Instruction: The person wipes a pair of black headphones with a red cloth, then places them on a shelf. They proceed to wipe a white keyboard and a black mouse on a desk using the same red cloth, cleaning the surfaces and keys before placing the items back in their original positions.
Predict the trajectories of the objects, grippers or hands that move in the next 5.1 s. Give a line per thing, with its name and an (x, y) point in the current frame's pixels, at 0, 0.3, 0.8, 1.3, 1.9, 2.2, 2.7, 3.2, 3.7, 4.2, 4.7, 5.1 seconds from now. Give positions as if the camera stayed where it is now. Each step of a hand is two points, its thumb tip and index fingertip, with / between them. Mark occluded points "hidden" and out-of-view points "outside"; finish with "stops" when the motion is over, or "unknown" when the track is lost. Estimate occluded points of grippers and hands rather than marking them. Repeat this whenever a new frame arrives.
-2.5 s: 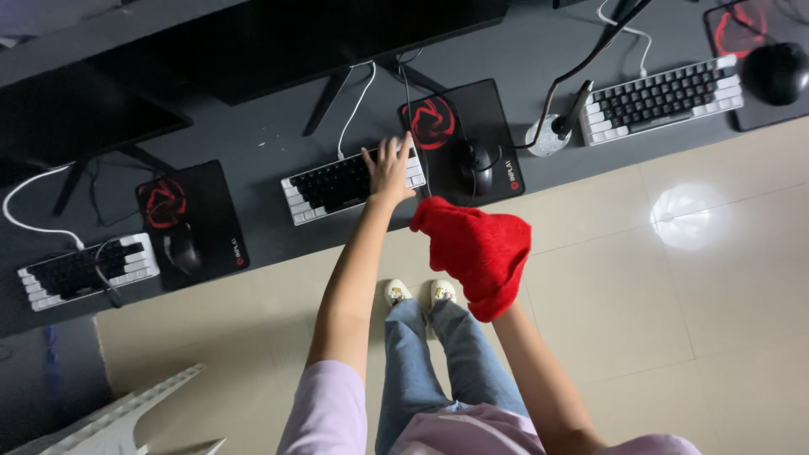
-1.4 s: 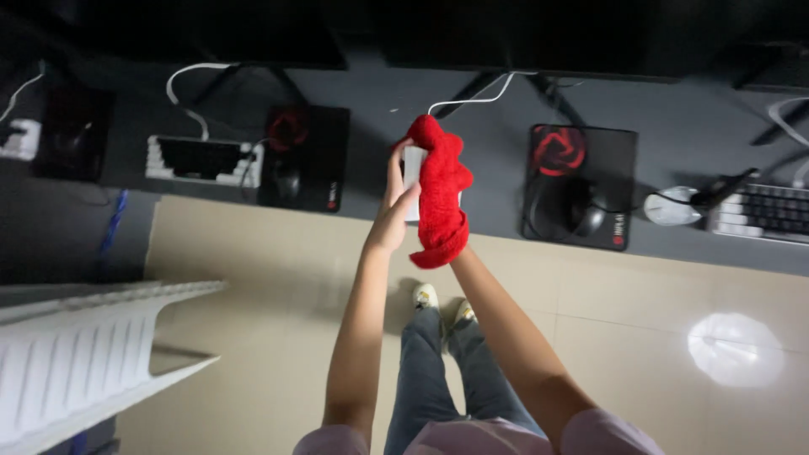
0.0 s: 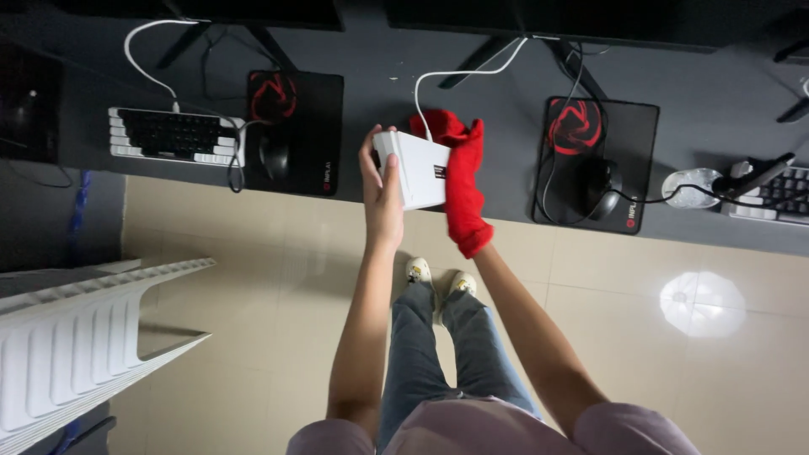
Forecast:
red cloth: (463, 183) (445, 187) (468, 171) (473, 202) (500, 217) (544, 243) (568, 281) (554, 296) (554, 293) (587, 311) (663, 353) (653, 356)
white keyboard with black keys: (417, 171) (415, 177) (421, 183) (448, 184) (507, 181) (591, 172) (584, 197) (561, 187) (565, 193) (587, 409) stops
left hand: (392, 158)/(378, 128) (399, 169)/(382, 137) (398, 188)/(372, 158) (426, 177)/(401, 148) (500, 221)/(442, 145) (523, 211)/(499, 127) (491, 214)/(536, 160) (494, 205)/(527, 148) (501, 206)/(532, 151) (546, 281)/(567, 255) (626, 301)/(628, 289) (635, 281)/(641, 275)
right hand: (459, 158)/(454, 149) (442, 165)/(436, 156) (459, 145)/(442, 144) (461, 194)/(470, 171) (477, 189)/(478, 165) (514, 228)/(533, 212) (526, 255)/(552, 250) (518, 288)/(537, 271) (519, 276)/(532, 268) (565, 314)/(570, 273) (656, 358)/(657, 319) (641, 341)/(658, 301)

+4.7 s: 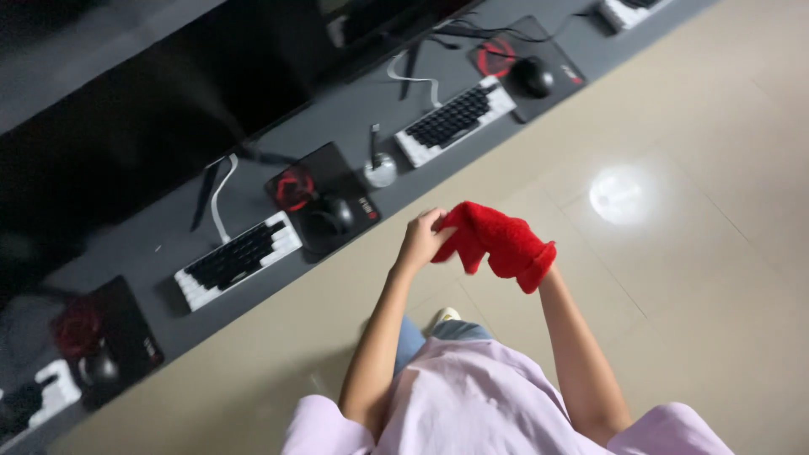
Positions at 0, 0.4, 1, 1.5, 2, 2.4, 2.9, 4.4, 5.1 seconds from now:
red cloth: (496, 243) (471, 252) (390, 200) (389, 192) (378, 184) (367, 188) (346, 203) (337, 179) (284, 210)
left hand: (452, 228)/(448, 219) (433, 213)/(434, 205) (359, 179)/(369, 167) (345, 186)/(335, 182) (324, 200)/(310, 184) (293, 213)/(297, 212) (345, 205)/(330, 191) (310, 215)/(277, 215) (246, 233)/(238, 232)
right hand: (486, 251)/(468, 225) (437, 251)/(427, 217) (459, 193)/(451, 195) (426, 154)/(427, 151) (431, 155)/(421, 138) (409, 132)/(416, 131) (354, 199)/(323, 170) (353, 201)/(325, 180) (304, 231)/(273, 218)

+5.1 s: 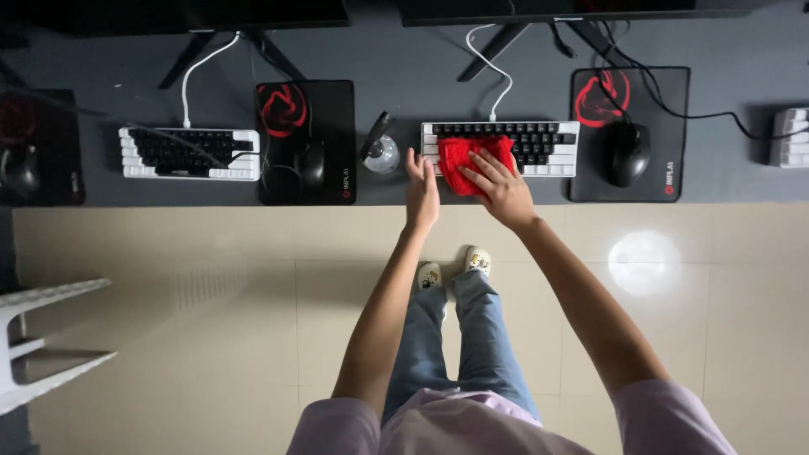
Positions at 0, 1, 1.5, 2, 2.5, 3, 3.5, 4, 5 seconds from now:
red cloth: (473, 164) (550, 170) (505, 159) (608, 153) (586, 152) (478, 176) (601, 181) (589, 231) (476, 176)
white keyboard with black keys: (499, 149) (499, 149) (499, 149) (499, 149) (499, 149) (499, 149) (499, 149) (526, 180) (474, 209)
left hand: (427, 162)/(411, 149) (459, 182)/(444, 164) (473, 183)/(452, 165) (479, 187)/(451, 166) (480, 191)/(453, 168) (468, 183)/(433, 165) (530, 206)/(520, 169) (566, 189)/(585, 150) (493, 227)/(457, 150)
right hand: (473, 195)/(460, 166) (535, 193)/(528, 168) (506, 181)/(495, 159) (581, 174)/(604, 144) (557, 163)/(575, 135) (467, 196)/(465, 171) (582, 203)/(585, 174) (594, 223)/(604, 208) (473, 180)/(472, 140)

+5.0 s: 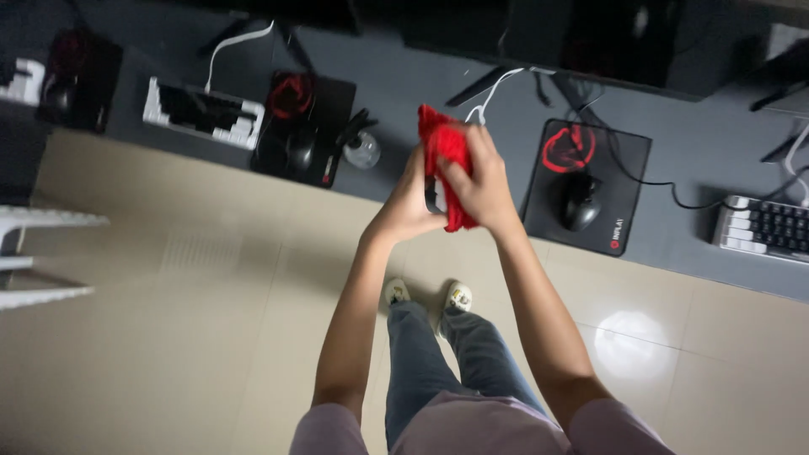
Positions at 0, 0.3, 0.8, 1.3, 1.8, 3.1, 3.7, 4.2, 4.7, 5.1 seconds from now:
red cloth: (447, 162) (434, 148) (422, 138) (463, 175) (438, 185) (559, 265) (556, 268) (544, 245) (533, 212) (523, 206)
white keyboard with black keys: (439, 185) (408, 155) (393, 133) (402, 151) (395, 159) (501, 198) (510, 186) (515, 194) (535, 206) (535, 206)
white keyboard cable: (496, 86) (496, 86) (496, 86) (496, 86) (496, 86) (496, 86) (496, 86) (496, 86) (496, 86) (531, 119)
left hand: (458, 215)/(435, 139) (418, 158)/(392, 116) (407, 135)/(394, 108) (394, 137)/(386, 112) (378, 151)/(377, 125) (498, 220)/(541, 172) (498, 224)/(526, 166) (512, 198)/(530, 170) (515, 140)/(507, 104) (512, 137)/(509, 121)
right hand: (444, 165)/(447, 128) (433, 147)/(437, 121) (424, 147)/(428, 110) (467, 154)/(466, 141) (441, 189)/(454, 163) (532, 270)/(558, 247) (595, 277)/(573, 253) (597, 261)/(568, 232) (572, 219)/(551, 195) (559, 212)/(542, 189)

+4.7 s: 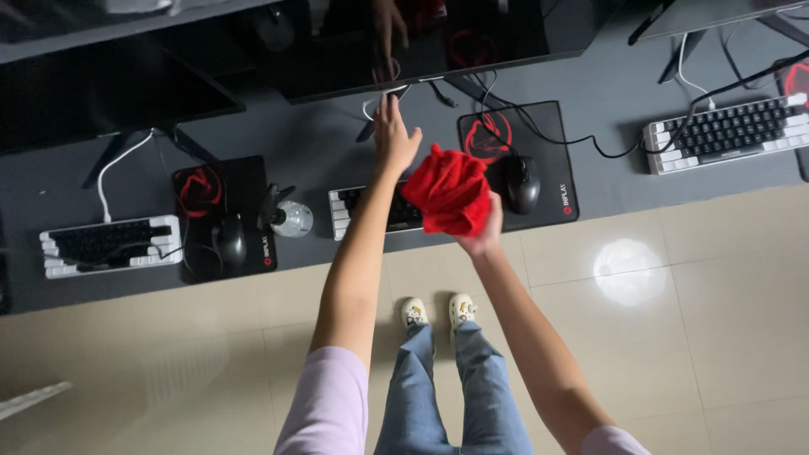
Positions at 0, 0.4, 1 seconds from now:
red cloth: (449, 192) (439, 189) (434, 108)
white keyboard cable: (369, 109) (412, 104) (417, 149)
left hand: (417, 126)/(393, 94) (409, 125)/(400, 111) (438, 159)/(438, 158)
right hand: (486, 186)/(460, 169) (474, 184)/(451, 167) (436, 81)/(430, 85)

